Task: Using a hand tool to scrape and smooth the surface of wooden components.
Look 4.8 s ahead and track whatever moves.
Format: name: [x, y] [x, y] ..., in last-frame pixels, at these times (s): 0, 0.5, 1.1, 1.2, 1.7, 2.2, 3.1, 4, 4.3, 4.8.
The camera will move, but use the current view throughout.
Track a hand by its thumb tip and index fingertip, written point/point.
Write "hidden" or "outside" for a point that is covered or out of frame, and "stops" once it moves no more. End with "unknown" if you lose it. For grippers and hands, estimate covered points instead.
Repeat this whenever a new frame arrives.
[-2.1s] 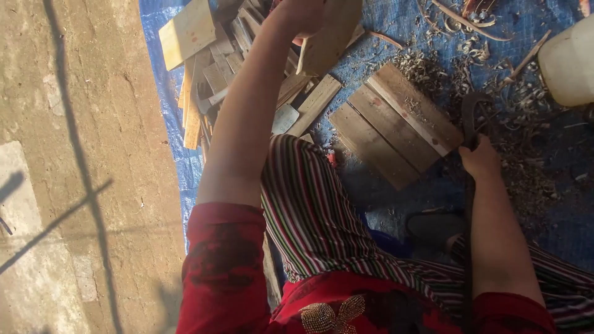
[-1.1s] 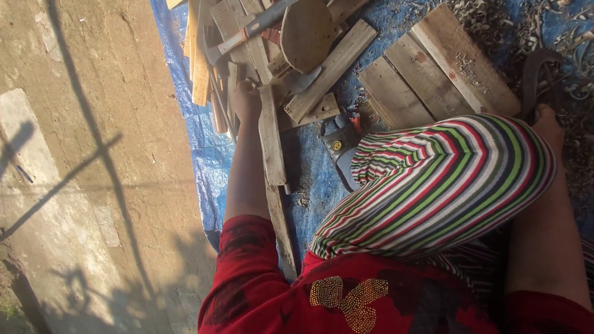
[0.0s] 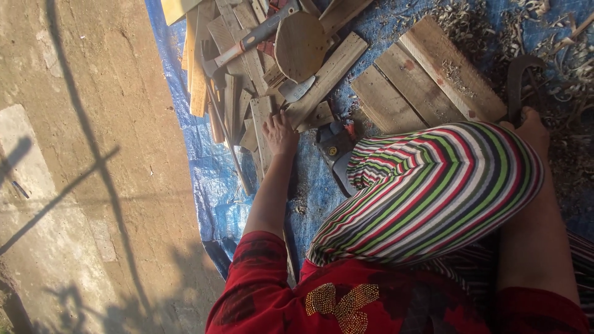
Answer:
long-handled hooked billhook knife: [514, 102] [510, 102] [515, 107] [517, 107] [509, 111] [511, 111] [487, 179] [444, 189] [444, 180] [450, 186]
flat wooden plank: [263, 132] [263, 132] [265, 135] [276, 125] [330, 100] [336, 50] [433, 77] [468, 86] stops
left hand: [294, 130]/[282, 110] [295, 133]/[282, 109] [274, 147]/[272, 145] [281, 144]/[281, 129] [309, 113]/[323, 114] [337, 85]/[340, 69] [406, 63]/[399, 53] [443, 92]/[432, 93] [439, 92]/[428, 92] [438, 84]/[427, 88]
right hand: [505, 127]/[525, 113] [501, 126]/[520, 113] [506, 126]/[528, 114] [507, 128]/[529, 115] [499, 132]/[519, 119] [499, 137]/[512, 132] [505, 123]/[507, 121] [444, 138]/[444, 140] [454, 130]/[450, 139] [454, 132]/[448, 144]

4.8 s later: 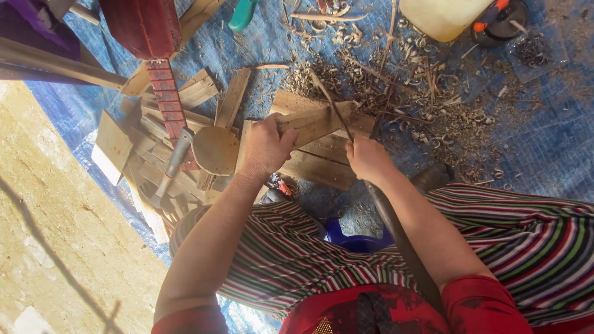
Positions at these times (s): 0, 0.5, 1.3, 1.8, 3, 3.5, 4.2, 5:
long-handled hooked billhook knife: [373, 187] [368, 192] [373, 190] [374, 190] [376, 184] [377, 181] [382, 179] [379, 189]
right hand: [349, 147]/[355, 155] [341, 149]/[347, 150] [346, 147]/[352, 149] [347, 147]/[353, 151] [356, 145]/[362, 153] [351, 146]/[356, 169] [356, 144]/[358, 162] [350, 137]/[358, 147]

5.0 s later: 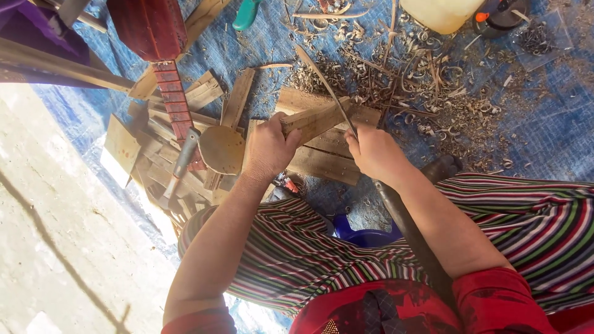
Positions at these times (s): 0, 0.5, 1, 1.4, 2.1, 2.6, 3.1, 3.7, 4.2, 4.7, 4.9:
long-handled hooked billhook knife: [380, 186] [376, 183] [375, 185] [374, 182] [376, 179] [372, 179] [371, 177] [377, 178] [380, 180] [387, 175] [384, 181]
right hand: [349, 134]/[358, 145] [345, 137]/[352, 143] [347, 137]/[353, 143] [347, 139]/[355, 143] [351, 144]/[352, 149] [347, 152]/[353, 145] [342, 140]/[350, 130] [351, 138]/[359, 142] [355, 140]/[363, 145] [363, 139]/[371, 142] [353, 137]/[358, 143]

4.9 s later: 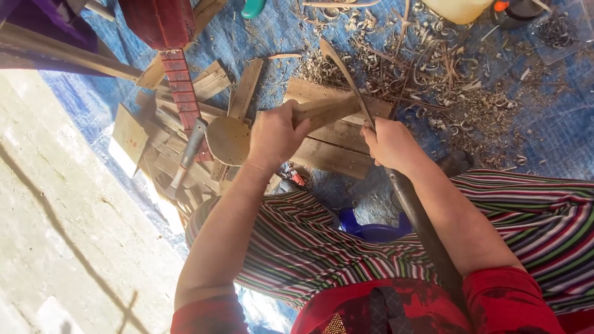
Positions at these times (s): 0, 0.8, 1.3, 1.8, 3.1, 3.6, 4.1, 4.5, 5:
long-handled hooked billhook knife: [395, 176] [390, 188] [388, 189] [393, 192] [392, 184] [393, 185] [394, 180] [388, 180] [389, 178]
flat wooden plank: [321, 111] [322, 98] [321, 95] [325, 96] [324, 89] [324, 86] [322, 84] stops
left hand: [311, 122]/[295, 116] [320, 94]/[295, 79] [316, 91]/[292, 73] [317, 88]/[297, 67] [316, 81]/[299, 60] [310, 76]/[291, 55] [305, 75]/[289, 58] stops
right hand: [364, 131]/[369, 138] [360, 147]/[360, 153] [357, 149]/[360, 156] [359, 144]/[363, 154] [364, 139]/[361, 148] [367, 143]/[369, 150] [369, 138]/[372, 150] [364, 140]/[369, 156] [363, 140]/[363, 147]

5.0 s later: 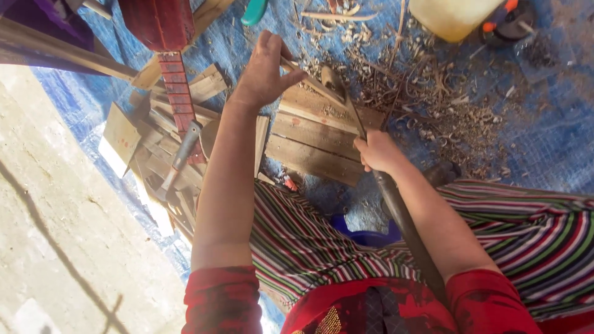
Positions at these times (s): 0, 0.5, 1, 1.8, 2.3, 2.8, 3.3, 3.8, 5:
left hand: [303, 75]/[286, 59] [302, 75]/[288, 59] [301, 78]/[290, 59] [285, 87]/[291, 39] [292, 91]/[298, 37] [303, 57]/[284, 44] [293, 57]/[280, 39] [300, 57]/[289, 40] [294, 62]/[281, 47]

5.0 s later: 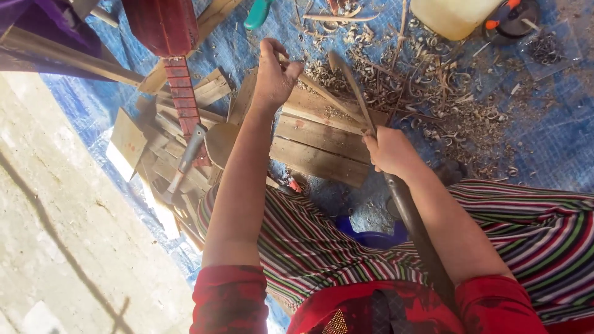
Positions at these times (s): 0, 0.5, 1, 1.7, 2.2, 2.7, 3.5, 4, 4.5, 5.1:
long-handled hooked billhook knife: [394, 183] [394, 187] [399, 181] [395, 184] [393, 182] [393, 182] [393, 180] [418, 175] [421, 177] [419, 171]
left hand: [295, 65]/[282, 50] [298, 66]/[284, 53] [298, 64]/[283, 52] [289, 63]/[275, 49] [289, 67]/[275, 55] [290, 64]/[278, 51] [289, 63]/[274, 54] [269, 52]/[257, 59] [259, 50]/[262, 69] [272, 78]/[275, 72]
right hand: [367, 140]/[368, 150] [364, 143]/[367, 152] [377, 144]/[376, 150] [367, 138]/[365, 147] [364, 138]/[362, 145] [364, 138]/[365, 145] [378, 149]/[375, 158] [392, 130]/[381, 122] [396, 131]/[389, 128] [394, 131]/[390, 128]

